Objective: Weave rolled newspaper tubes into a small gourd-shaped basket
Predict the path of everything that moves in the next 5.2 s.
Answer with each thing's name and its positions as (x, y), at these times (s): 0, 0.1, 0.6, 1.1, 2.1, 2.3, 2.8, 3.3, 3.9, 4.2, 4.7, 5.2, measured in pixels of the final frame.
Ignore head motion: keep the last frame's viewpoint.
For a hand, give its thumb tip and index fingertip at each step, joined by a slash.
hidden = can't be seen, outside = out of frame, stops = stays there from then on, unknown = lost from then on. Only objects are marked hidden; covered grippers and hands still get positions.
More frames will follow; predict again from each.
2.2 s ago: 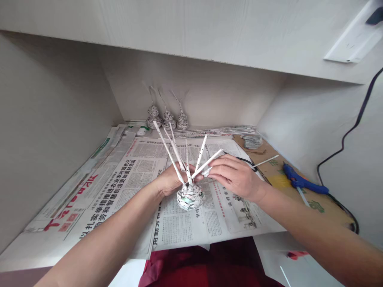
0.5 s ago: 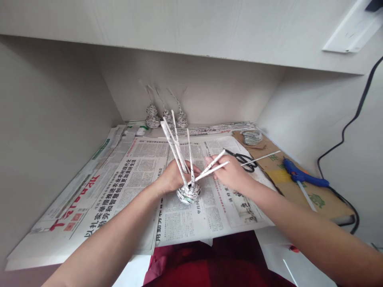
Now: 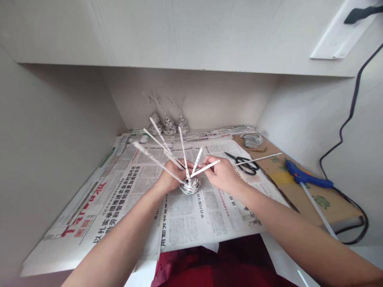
partly woven newspaper basket with long spokes: (190, 185) (188, 182) (186, 179) (189, 177) (188, 178) (188, 178) (190, 177) (192, 177) stops
left hand: (196, 172)/(196, 169) (193, 169)/(193, 167) (189, 170)/(189, 167) (190, 170)/(189, 168) (186, 171)/(187, 170) (186, 171)/(189, 170) (189, 172)/(192, 169) (191, 170)/(194, 167) (192, 170)/(193, 166) (193, 170)/(195, 167) (192, 169)/(191, 170) (192, 170)/(190, 171)
right hand: (202, 166)/(203, 170) (200, 162)/(202, 168) (197, 167)/(199, 173) (197, 163)/(198, 166) (193, 173)/(193, 170) (193, 172)/(192, 173) (196, 170)/(195, 169) (197, 168)/(196, 166) (196, 165)/(197, 164) (196, 164)/(198, 167) (194, 171)/(195, 169) (196, 170)/(199, 174)

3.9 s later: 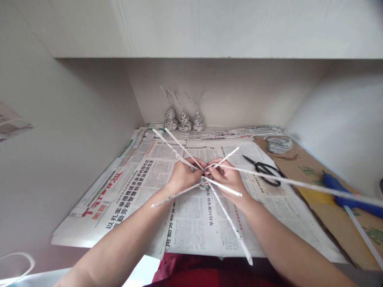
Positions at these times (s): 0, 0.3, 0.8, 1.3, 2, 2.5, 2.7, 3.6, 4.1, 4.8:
partly woven newspaper basket with long spokes: (204, 181) (204, 182) (204, 182) (204, 182) (205, 183) (207, 186) (208, 187) (209, 189) (207, 191) (207, 179)
left hand: (204, 171)/(206, 168) (205, 172)/(208, 169) (204, 171)/(203, 172) (204, 172)/(202, 173) (204, 174)/(208, 174) (204, 177)/(211, 178) (206, 176)/(212, 178) (206, 179)/(212, 181) (206, 180)/(205, 182) (203, 169)/(205, 170)
right hand: (209, 167)/(210, 165) (209, 166)/(211, 168) (206, 174)/(207, 171) (208, 172)/(212, 177) (208, 171)/(212, 169) (211, 168)/(213, 170) (211, 167)/(214, 169) (211, 171)/(216, 171) (208, 179)/(209, 178) (211, 169)/(210, 171)

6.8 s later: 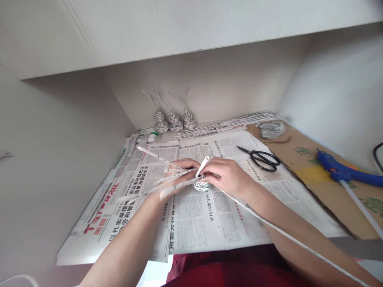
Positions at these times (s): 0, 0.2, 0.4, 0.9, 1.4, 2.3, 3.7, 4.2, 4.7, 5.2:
partly woven newspaper basket with long spokes: (202, 183) (201, 183) (201, 184) (200, 184) (190, 169) (191, 165) (201, 177) stops
blue hot glue gun: (342, 171) (342, 171) (342, 171) (342, 171) (342, 171) (340, 170) (244, 192) (234, 197) (225, 203) (225, 198)
left hand: (201, 171)/(203, 174) (201, 171)/(203, 173) (200, 174)/(203, 171) (199, 170)/(201, 171) (188, 159)/(190, 158) (186, 157)/(189, 155) (197, 167)/(202, 167) (196, 167)/(202, 166) (197, 168)/(203, 169) (197, 168)/(204, 170)
right hand: (203, 177)/(200, 176) (202, 176)/(201, 175) (203, 175)/(201, 176) (200, 180)/(200, 176) (212, 158)/(210, 161) (354, 175)/(346, 166) (249, 201)/(244, 197) (245, 202)/(237, 193) (240, 207)/(230, 192) (241, 201)/(242, 199)

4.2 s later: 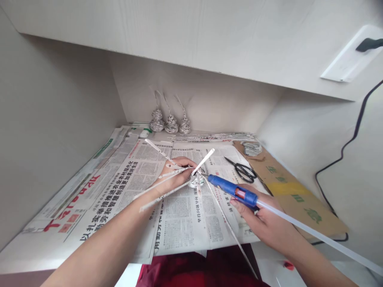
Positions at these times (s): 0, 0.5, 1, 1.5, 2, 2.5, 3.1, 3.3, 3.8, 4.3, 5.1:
partly woven newspaper basket with long spokes: (197, 179) (196, 180) (196, 180) (197, 180) (196, 177) (194, 170) (185, 154) (172, 152) (164, 156) (163, 154) (150, 141)
blue hot glue gun: (236, 192) (227, 198) (228, 194) (228, 194) (237, 186) (281, 181) (302, 187) (299, 186) (290, 178) (290, 178) hidden
left hand: (193, 168)/(199, 169) (194, 169)/(199, 172) (194, 170)/(200, 172) (194, 170)/(200, 172) (193, 167)/(199, 169) (190, 162)/(192, 160) (179, 146)/(179, 145) (168, 145)/(169, 143) (159, 150)/(161, 147) (156, 148)/(161, 147) (143, 139)/(147, 135)
right hand: (236, 202)/(229, 195) (231, 207)/(223, 193) (232, 202)/(232, 200) (232, 200)/(240, 204) (237, 194)/(236, 204) (276, 190)/(271, 178) (316, 195)/(295, 181) (310, 193)/(295, 184) (220, 158)/(216, 159) (181, 138)/(179, 139) (176, 134)/(173, 138)

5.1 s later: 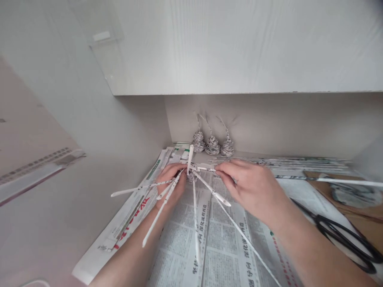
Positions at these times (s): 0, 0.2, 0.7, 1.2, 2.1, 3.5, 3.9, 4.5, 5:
partly woven newspaper basket with long spokes: (191, 174) (192, 174) (193, 176) (194, 178) (197, 181) (204, 193) (202, 193) (203, 191) (201, 189)
rolled newspaper tube with red-marked end: (287, 177) (289, 178) (287, 186) (285, 200) (285, 203) (316, 227) (303, 222) (306, 214) (302, 224)
left hand: (185, 171)/(189, 167) (185, 172)/(189, 167) (186, 172)/(191, 168) (188, 174)/(194, 170) (192, 178)/(198, 173) (198, 189)/(205, 186) (200, 191)/(206, 188) (199, 188)/(205, 186) (194, 185)/(199, 184)
right hand: (222, 173)/(218, 175) (221, 175)/(219, 179) (221, 176)/(224, 184) (218, 178)/(221, 187) (211, 184)/(212, 188) (209, 185)/(209, 187) (210, 186)/(208, 190) (208, 185)/(212, 188) (212, 183)/(215, 178)

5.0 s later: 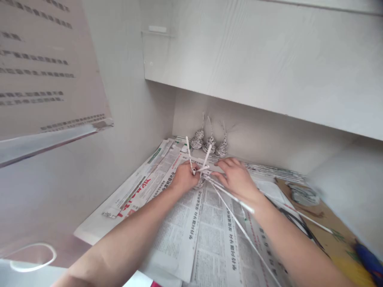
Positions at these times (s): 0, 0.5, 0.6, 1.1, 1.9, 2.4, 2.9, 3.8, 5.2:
partly woven newspaper basket with long spokes: (202, 175) (207, 185) (211, 189) (221, 202) stops
rolled newspaper tube with red-marked end: (275, 202) (264, 180) (268, 184) (283, 190) (285, 193) (283, 190) (287, 192) (282, 191) (280, 189)
left hand: (197, 172)/(201, 172) (204, 178)/(205, 176) (207, 181)/(208, 179) (217, 192)/(218, 190) (219, 205)/(222, 192) (220, 203)/(216, 198) (222, 198)/(220, 198) (219, 195)/(218, 193) (218, 195)/(218, 189)
right hand: (215, 171)/(215, 168) (250, 243)/(241, 235) (241, 241)/(236, 217) (230, 191)/(227, 184) (226, 190)/(222, 192) (224, 192)/(218, 191) (223, 192)/(218, 190) (226, 192)/(222, 192) (227, 197)/(224, 196)

